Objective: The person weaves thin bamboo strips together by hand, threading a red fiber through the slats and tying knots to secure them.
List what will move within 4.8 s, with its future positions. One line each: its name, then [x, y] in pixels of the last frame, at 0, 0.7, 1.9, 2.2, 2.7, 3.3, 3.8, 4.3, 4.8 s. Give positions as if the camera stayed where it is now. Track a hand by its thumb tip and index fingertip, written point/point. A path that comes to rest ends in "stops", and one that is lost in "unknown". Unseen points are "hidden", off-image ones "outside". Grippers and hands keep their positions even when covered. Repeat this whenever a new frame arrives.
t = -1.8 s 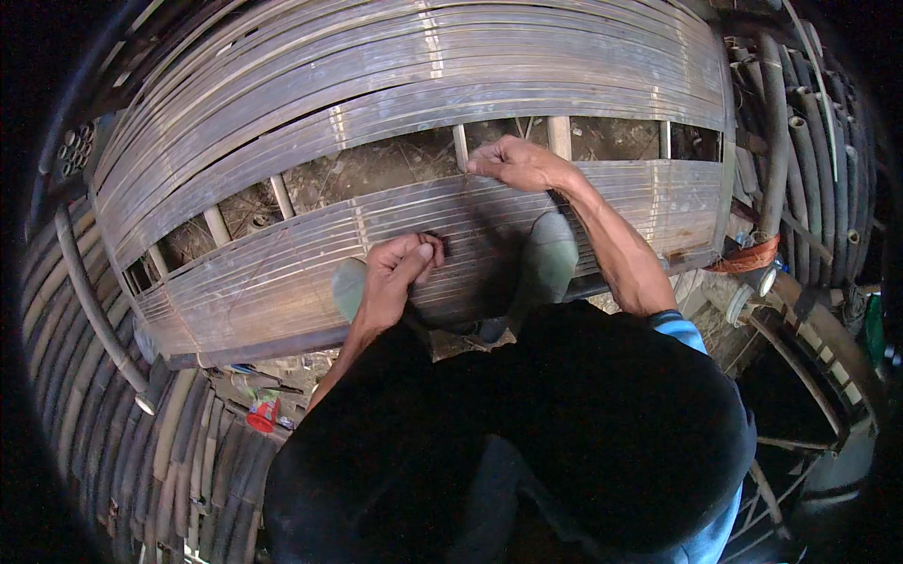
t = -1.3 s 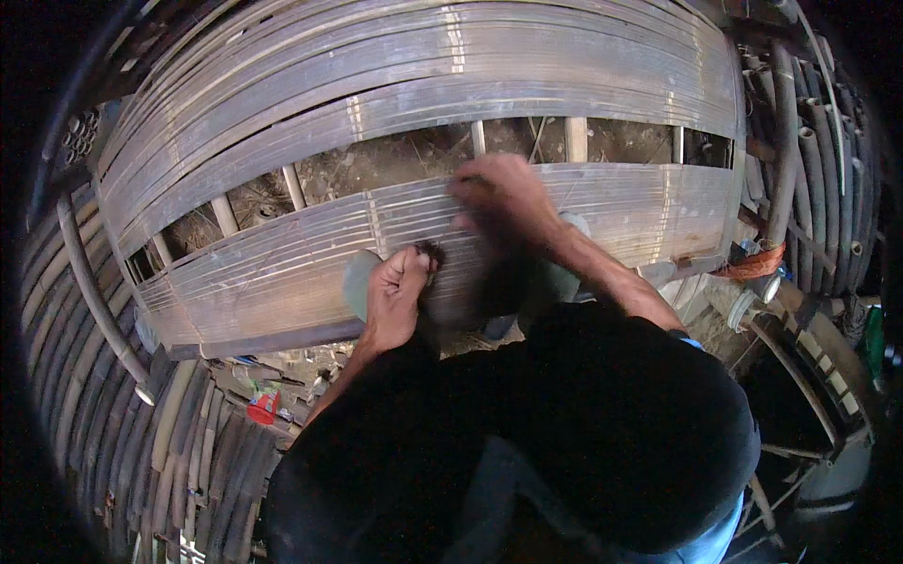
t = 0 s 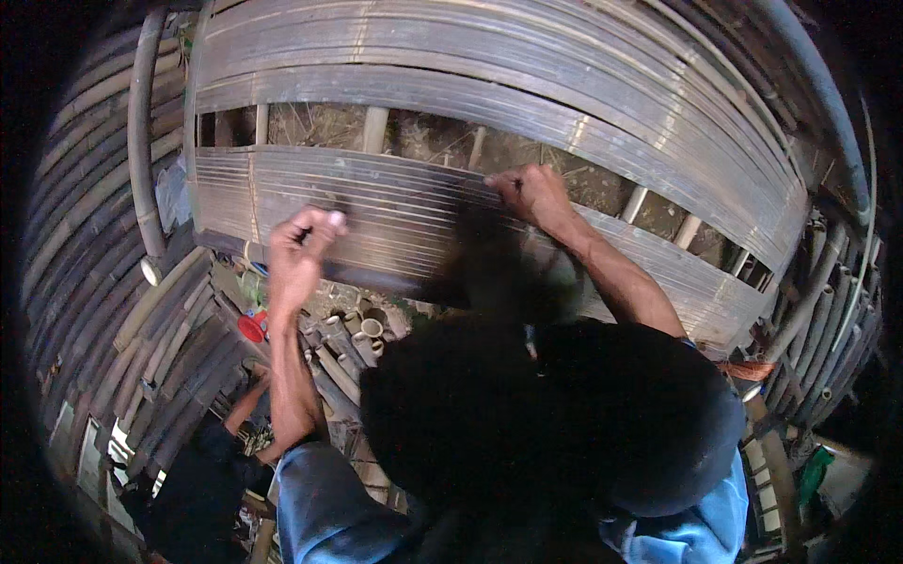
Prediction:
thin red fiber strand: [459, 180] [467, 164] [459, 171] [455, 176] hidden hidden hidden hidden hidden
left hand: [337, 216]/[340, 232] [458, 141]/[455, 131] [357, 189]/[356, 163] [403, 209]/[395, 202] [409, 239]/[406, 246] [349, 256]/[359, 253] [252, 245]/[254, 253] [111, 405]/[107, 392] [258, 125]/[259, 127]
right hand: [495, 182]/[496, 184] [483, 151]/[479, 151] [481, 156]/[468, 148] [476, 168]/[470, 160] [467, 184]/[467, 171] [452, 244]/[450, 236] [511, 210]/[498, 179] [341, 109]/[353, 89] [291, 135]/[294, 122]

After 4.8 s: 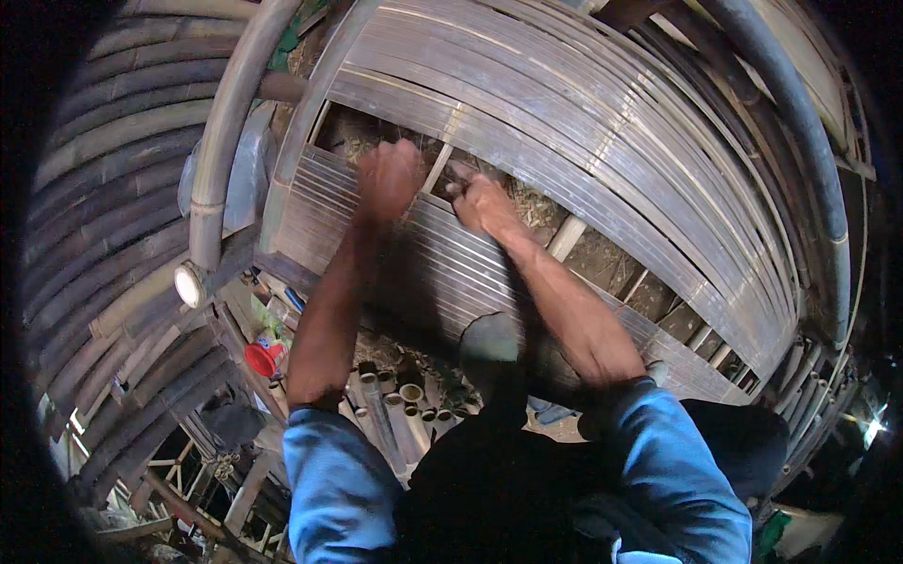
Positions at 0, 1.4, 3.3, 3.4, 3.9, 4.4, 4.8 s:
thin red fiber strand: [420, 192] [436, 205] [407, 190] [423, 180] [412, 192] stops
left hand: [409, 158]/[407, 160] [380, 180]/[372, 145] [263, 456]/[254, 452] [275, 460]/[270, 464] [397, 211]/[376, 203] [404, 211]/[398, 205] [351, 235]/[363, 249]
right hand: [452, 192]/[450, 176] [647, 202]/[620, 217] [540, 154]/[536, 143] [549, 161]/[545, 153] [454, 218]/[472, 158] [430, 221]/[431, 175] [432, 219]/[434, 181]

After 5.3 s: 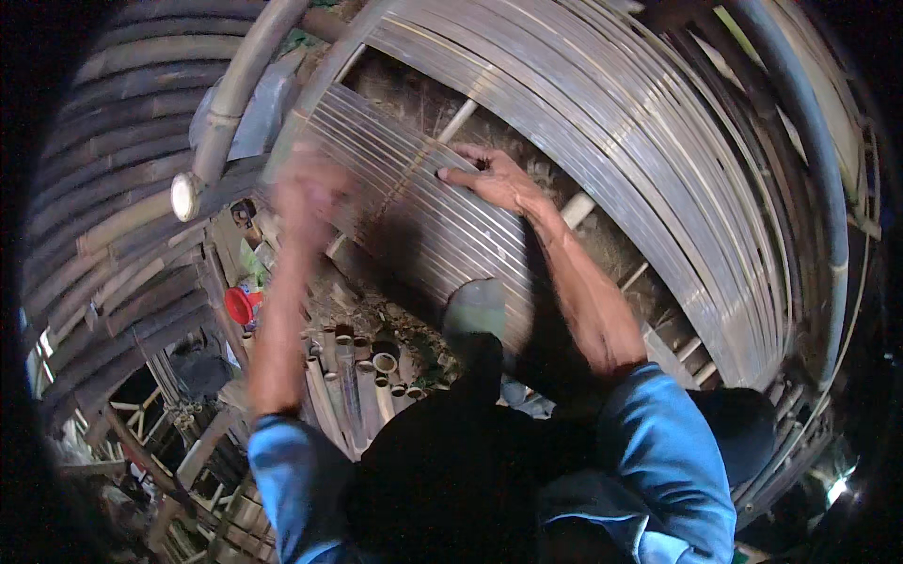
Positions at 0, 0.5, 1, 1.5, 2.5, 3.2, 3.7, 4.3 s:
long thin bamboo strip: [624, 228] [624, 228] [643, 255] [592, 237] [592, 257] stops
thin red fiber strand: [423, 149] hidden hidden hidden hidden [450, 141] [439, 132] [477, 140]
left hand: [297, 152]/[301, 175] [256, 187]/[272, 188] [368, 143]/[355, 145] [403, 146]/[381, 110] [275, 187]/[282, 194] [448, 112]/[452, 103] [422, 114]/[425, 113] [443, 134]/[435, 94]
right hand: [440, 179]/[452, 151] [636, 191]/[639, 175] [598, 220]/[597, 198] [585, 236]/[579, 240] [505, 185]/[517, 180] [459, 127]/[449, 132] [531, 137]/[512, 148] [543, 165]/[545, 161]

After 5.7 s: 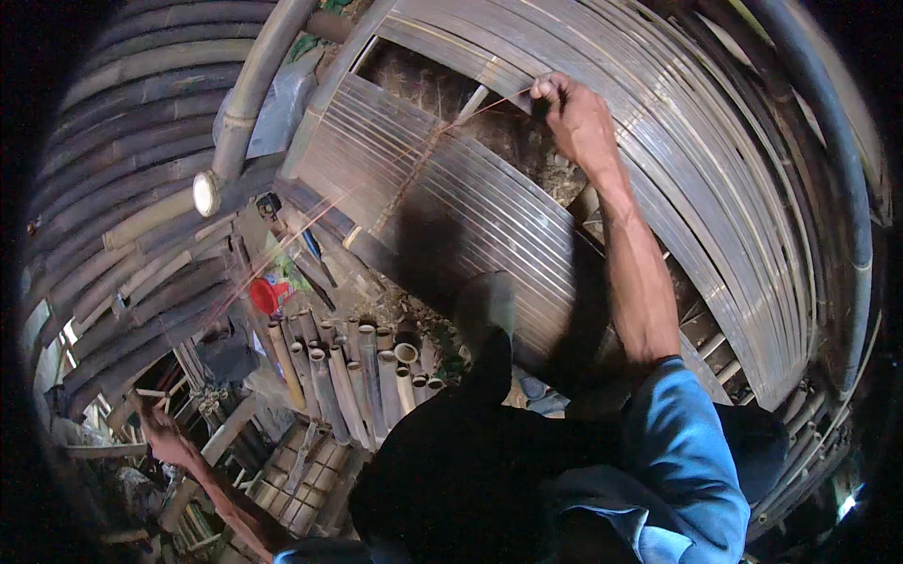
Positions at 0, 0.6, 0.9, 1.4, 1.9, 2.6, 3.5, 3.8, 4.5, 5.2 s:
thin red fiber strand: [437, 133] [462, 125] [448, 129] [448, 133] [433, 130] [436, 135] [453, 130] [432, 131] hidden hidden
thin red fiber strand: hidden hidden hidden hidden hidden hidden hidden hidden [625, 337] [639, 304]
left hand: [154, 409]/[142, 407] [288, 302]/[273, 289] [478, 173]/[464, 168] [375, 200]/[387, 212] [259, 344]/[255, 352] [420, 147]/[415, 147] [492, 142]/[493, 148] [383, 110]/[392, 134] [452, 178]/[424, 199] [617, 298]/[608, 311]
right hand: [548, 88]/[538, 89] [548, 70]/[542, 79] [572, 60]/[552, 69] [532, 87]/[527, 80] [485, 152]/[492, 159] [474, 146]/[489, 126] [471, 151]/[460, 144] [471, 143]/[457, 137] [701, 280]/[718, 278] [646, 297]/[645, 287]

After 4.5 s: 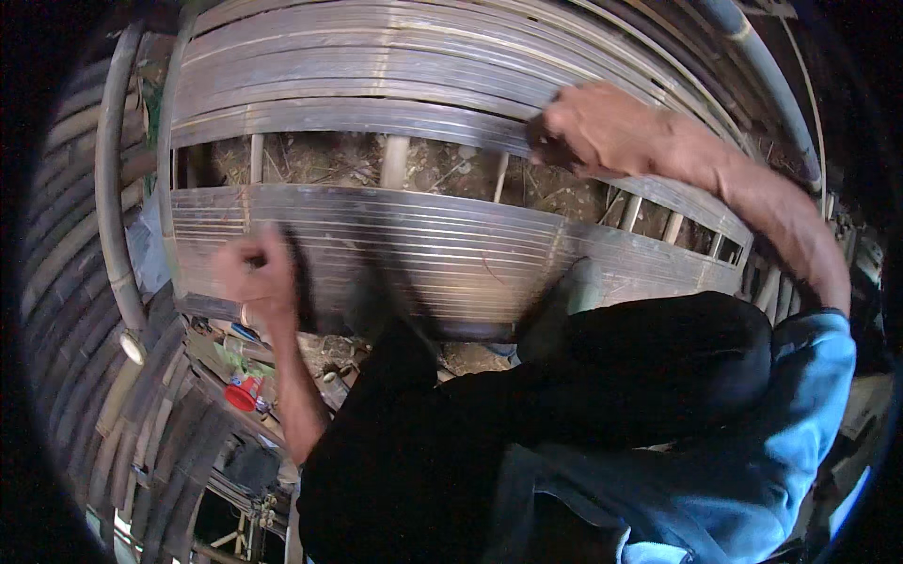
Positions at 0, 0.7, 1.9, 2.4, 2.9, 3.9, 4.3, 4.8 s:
thin red fiber strand: [490, 265] [503, 223] [502, 199] [497, 190] [518, 195] [495, 213] [455, 235] hidden
left hand: [268, 224]/[260, 253] [476, 230]/[475, 248] [439, 176]/[433, 171] [481, 178]/[474, 183] [506, 188]/[516, 159] [438, 249]/[436, 232] [421, 253]/[413, 247] [404, 251]/[405, 250]
right hand: [536, 163]/[563, 149] [524, 210]/[522, 201] [537, 197]/[532, 183] [504, 191]/[496, 188] [529, 193]/[532, 196] [511, 204]/[511, 202] [454, 254]/[452, 236] [508, 234]/[510, 220]

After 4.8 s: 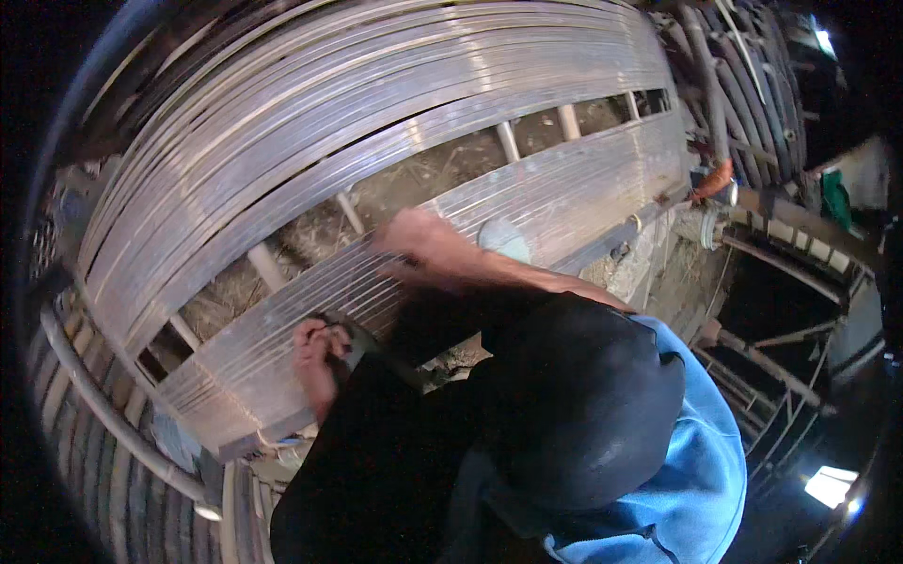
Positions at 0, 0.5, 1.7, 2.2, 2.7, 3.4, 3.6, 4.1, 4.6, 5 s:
bundle of orange-red fiber: [714, 179] [714, 179] [714, 179] [714, 179] [714, 179] [718, 176] [709, 173] [685, 159] [662, 149] [669, 154]
left hand: [326, 324]/[327, 322] [313, 209]/[301, 195] [426, 132]/[427, 127] [320, 103]/[313, 106] [348, 84]/[340, 90] [668, 158]/[659, 140] [687, 177]/[672, 169] [666, 169]/[659, 161] [645, 168]/[638, 166] [649, 178]/[647, 166]
right hand: [400, 252]/[395, 237] [527, 201]/[537, 202] [604, 234]/[603, 239] [622, 199]/[619, 194] [683, 205]/[693, 214] [698, 190]/[694, 187] [687, 188]/[681, 187] [681, 190]/[675, 187] [644, 180]/[631, 180] [651, 190]/[641, 185]

